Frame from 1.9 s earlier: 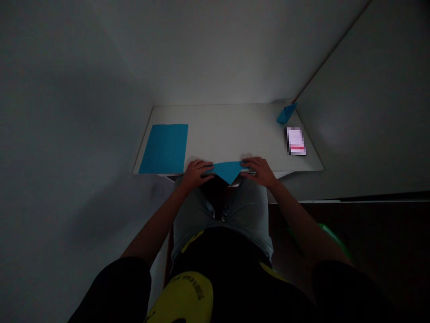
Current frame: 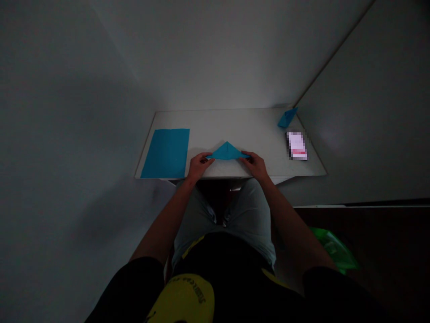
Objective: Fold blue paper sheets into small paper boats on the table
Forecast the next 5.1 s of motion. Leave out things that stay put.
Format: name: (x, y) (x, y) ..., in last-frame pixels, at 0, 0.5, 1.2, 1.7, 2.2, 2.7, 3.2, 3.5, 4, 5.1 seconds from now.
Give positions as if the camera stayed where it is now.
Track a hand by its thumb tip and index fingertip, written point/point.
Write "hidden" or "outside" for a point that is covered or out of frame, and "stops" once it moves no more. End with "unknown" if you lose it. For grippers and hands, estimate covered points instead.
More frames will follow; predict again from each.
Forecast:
blue origami paper: (227, 152) (227, 152) (227, 153) (226, 153) (226, 157) (222, 160) (229, 166) (228, 167) (229, 175) (227, 155)
left hand: (214, 159)/(212, 155) (214, 159)/(212, 154) (214, 159)/(212, 153) (211, 158)/(210, 155) (213, 157)/(210, 157) (216, 162)/(215, 153) (220, 163)/(219, 164) (220, 164)/(223, 158) (218, 178)/(227, 170) (224, 158)/(223, 157)
right hand: (240, 158)/(241, 152) (241, 156)/(241, 153) (241, 156)/(241, 153) (238, 160)/(238, 156) (236, 157)/(238, 153) (225, 166)/(220, 158) (236, 162)/(237, 162) (235, 160)/(234, 157) (237, 178)/(232, 169) (233, 156)/(236, 149)

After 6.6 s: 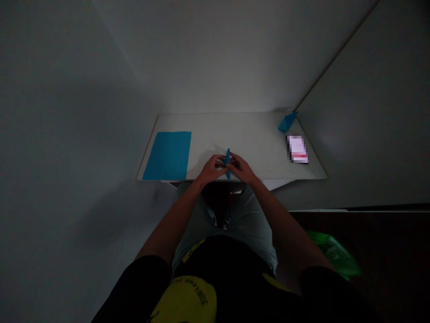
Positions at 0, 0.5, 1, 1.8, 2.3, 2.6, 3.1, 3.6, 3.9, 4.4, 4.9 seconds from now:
blue origami paper: (228, 162) (225, 161) (225, 162) (223, 165) (226, 155) (225, 156) (223, 159) (226, 165) (234, 152) (279, 121) (277, 121)
left hand: (228, 169)/(225, 158) (221, 163)/(221, 153) (220, 162)/(224, 155) (222, 157)/(221, 159) (207, 149)/(207, 152) (222, 157)/(216, 155) (210, 149)/(211, 160) (208, 150)/(212, 159) (209, 152)/(212, 155) (217, 156)/(217, 160) (217, 159)/(215, 161)
right hand: (227, 166)/(226, 152) (228, 162)/(228, 152) (231, 163)/(227, 156) (228, 160)/(229, 163) (243, 152)/(243, 154) (241, 154)/(243, 153) (239, 154)/(238, 161) (238, 173)/(236, 166) (246, 169)/(241, 167) (267, 129)/(266, 133) (268, 132)/(276, 127)

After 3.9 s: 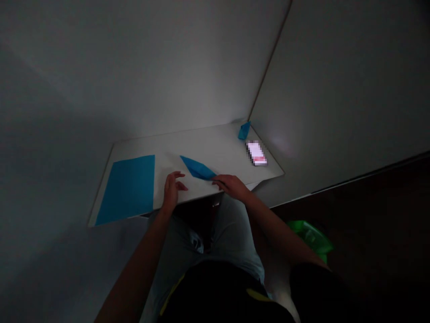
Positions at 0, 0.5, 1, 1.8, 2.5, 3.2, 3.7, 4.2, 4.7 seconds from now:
blue origami paper: (198, 169) (237, 131) (234, 132) stops
blue origami paper: (128, 188) (128, 188) (128, 188) (160, 189) (193, 176) (191, 171) (191, 176) (192, 180) (190, 181)
left hand: (173, 174)/(180, 174) (183, 175)/(185, 179) (185, 178)/(184, 180) (169, 212)/(177, 205) (181, 196)/(181, 190) (174, 181)/(172, 184) (192, 185)/(190, 174) (189, 188)/(185, 175) (194, 200)/(186, 179)
right hand: (215, 182)/(210, 182) (229, 139)/(229, 142) (230, 142)/(236, 136) (192, 201)/(183, 186) (210, 183)/(212, 185) (207, 173)/(212, 172) (206, 181)/(200, 168) (205, 196)/(200, 182) (201, 178)/(203, 172)

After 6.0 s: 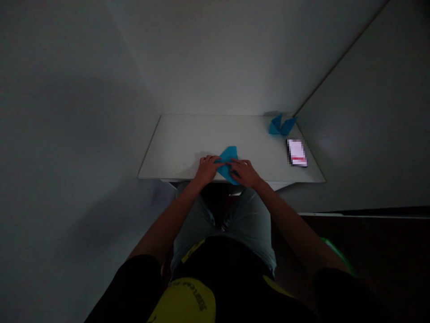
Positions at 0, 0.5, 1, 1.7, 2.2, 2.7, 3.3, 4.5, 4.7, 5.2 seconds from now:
blue origami paper: (228, 164) (225, 164) (227, 168) (227, 166) (228, 168) (231, 168) (230, 169) (228, 160) (226, 166) (226, 175)
left hand: (218, 167)/(225, 165) (223, 180)/(221, 167) (217, 180)/(220, 172) (217, 172)/(216, 171) (215, 164)/(215, 165) (229, 170)/(230, 165) (226, 167)/(226, 164) (213, 158)/(211, 155) (213, 163)/(209, 152) (211, 182)/(215, 172)
right hand: (231, 174)/(228, 173) (223, 172)/(222, 163) (233, 180)/(232, 167) (239, 172)/(235, 169) (240, 169)/(238, 167) (238, 167)/(237, 166) (237, 168)/(235, 165) (242, 160)/(243, 152) (238, 163)/(240, 150) (241, 182)/(236, 172)

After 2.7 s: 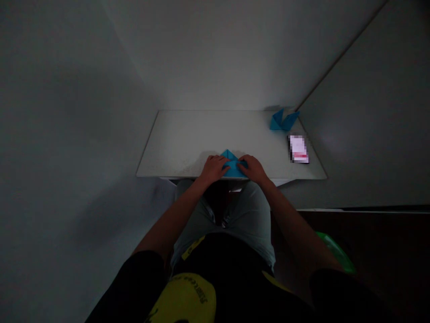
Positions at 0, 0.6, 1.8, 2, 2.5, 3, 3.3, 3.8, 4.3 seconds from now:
blue origami paper: (230, 165) (230, 166) (227, 157) (226, 163) (226, 173) (225, 174) (226, 174) (227, 177) (226, 174)
left hand: (228, 167)/(230, 161) (225, 165)/(225, 161) (212, 155)/(210, 152) (212, 160)/(207, 149) (210, 179)/(214, 169) (211, 173)/(212, 163) (210, 174)/(208, 163) (212, 173)/(213, 169) (211, 173)/(211, 172)
right hand: (237, 164)/(237, 163) (236, 165)/(235, 162) (241, 157)/(243, 149) (238, 159)/(240, 147) (241, 179)/(236, 169) (239, 172)/(237, 164) (239, 173)/(238, 162) (240, 172)/(240, 169) (243, 174)/(242, 173)

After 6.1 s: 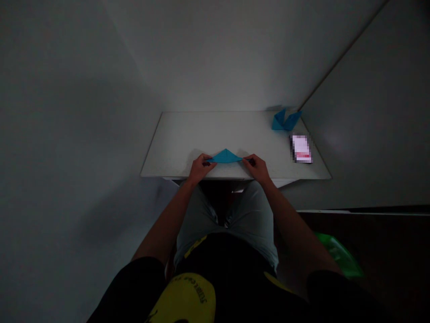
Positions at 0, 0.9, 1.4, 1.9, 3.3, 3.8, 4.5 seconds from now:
blue origami paper: (226, 157) (228, 160) (225, 162) (228, 167) (231, 163) (229, 158) (230, 159)
left hand: (216, 163)/(211, 159) (217, 162)/(216, 164) (218, 168)/(217, 156) (219, 163)/(219, 160) (227, 167)/(227, 162) (230, 165)/(228, 157) (230, 168)/(229, 156)
right hand: (242, 159)/(243, 160) (237, 158)/(239, 155) (230, 170)/(225, 162) (236, 163)/(235, 160) (238, 155)/(237, 155) (227, 160)/(230, 151) (226, 162)/(227, 154)

